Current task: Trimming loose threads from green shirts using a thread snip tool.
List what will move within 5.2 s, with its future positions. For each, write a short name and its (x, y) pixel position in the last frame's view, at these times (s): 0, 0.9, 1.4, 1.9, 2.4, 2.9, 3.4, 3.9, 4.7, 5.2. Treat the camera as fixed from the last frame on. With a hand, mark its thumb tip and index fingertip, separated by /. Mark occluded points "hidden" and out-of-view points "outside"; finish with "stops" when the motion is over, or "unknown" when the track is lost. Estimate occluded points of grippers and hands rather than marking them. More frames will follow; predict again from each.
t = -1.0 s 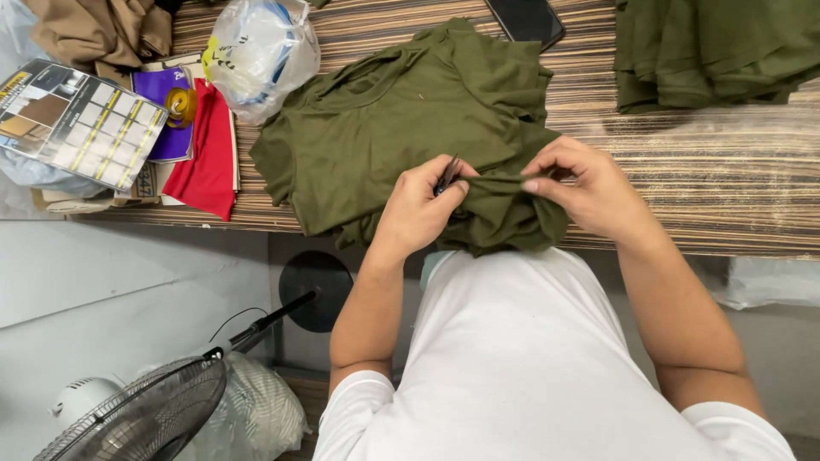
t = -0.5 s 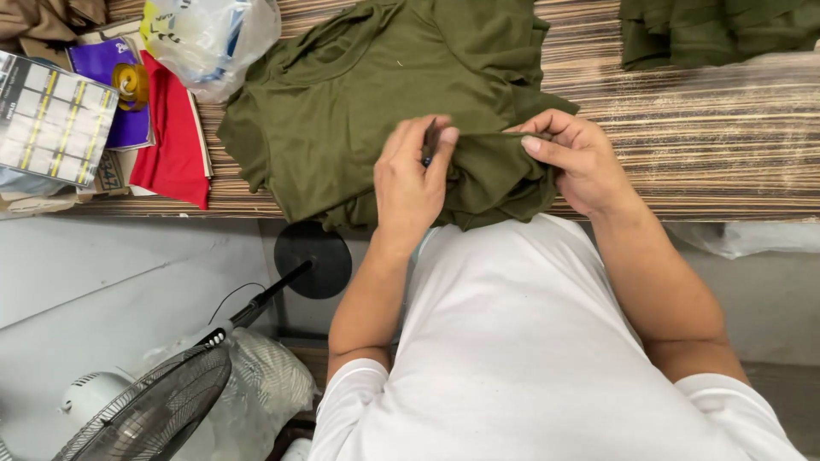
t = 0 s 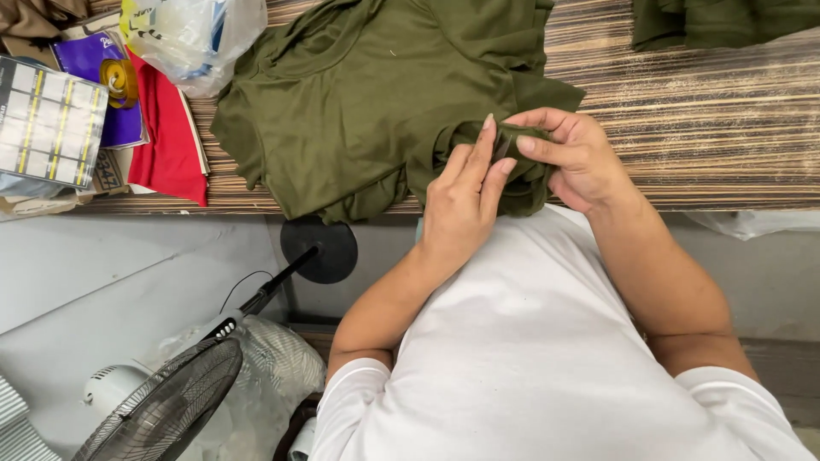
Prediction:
dark blue thread snips: (497, 151) (499, 153) (496, 152) (484, 167) (460, 176) (481, 179) (494, 165) (494, 166) (479, 186) (427, 188)
left hand: (505, 164)/(491, 122) (509, 167)/(492, 126) (505, 163)/(485, 121) (494, 172)/(469, 131) (476, 158)/(478, 151) (487, 180)/(480, 135) (498, 180)/(486, 140) (500, 178)/(485, 141) (504, 176)/(487, 141) (426, 160)/(442, 133)
right hand: (524, 140)/(512, 123) (527, 126)/(510, 126) (515, 128)/(502, 128) (497, 159)/(495, 146) (512, 153)/(500, 136) (519, 146)/(502, 134) (525, 147)/(504, 140) (521, 148)/(503, 143) (508, 153)/(495, 150) (513, 152)/(503, 152)

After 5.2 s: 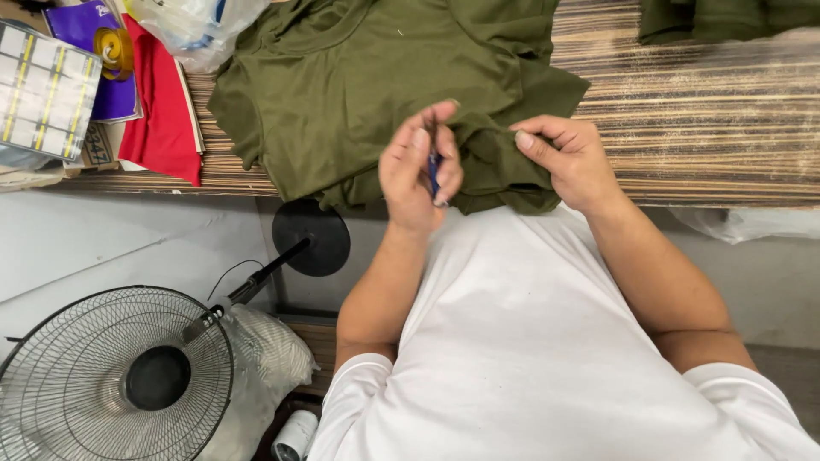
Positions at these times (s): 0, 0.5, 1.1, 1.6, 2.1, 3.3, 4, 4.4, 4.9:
olive green T-shirt: (405, 90) (386, 93) (366, 99) (357, 96) (344, 99) (370, 89) (380, 88) (386, 88) (385, 97)
dark blue thread snips: (433, 164) (445, 161) (388, 160) (373, 165) (331, 190) (363, 132) (396, 120) (419, 160) hidden
left hand: (434, 134)/(451, 108) (475, 148)/(465, 128) (405, 148)/(402, 157) (396, 154)/(393, 170) (350, 173)/(356, 193) (381, 96)/(382, 123) (411, 115)/(406, 122) (421, 166)/(413, 163) (422, 174)/(424, 166)
right hand: (520, 135)/(509, 134) (494, 145)/(482, 136) (427, 169)/(429, 145) (426, 144)/(411, 133) (416, 168)/(404, 151) (413, 148)/(424, 130) (435, 166)/(444, 168) (437, 186)/(450, 188) (448, 186)/(465, 191)

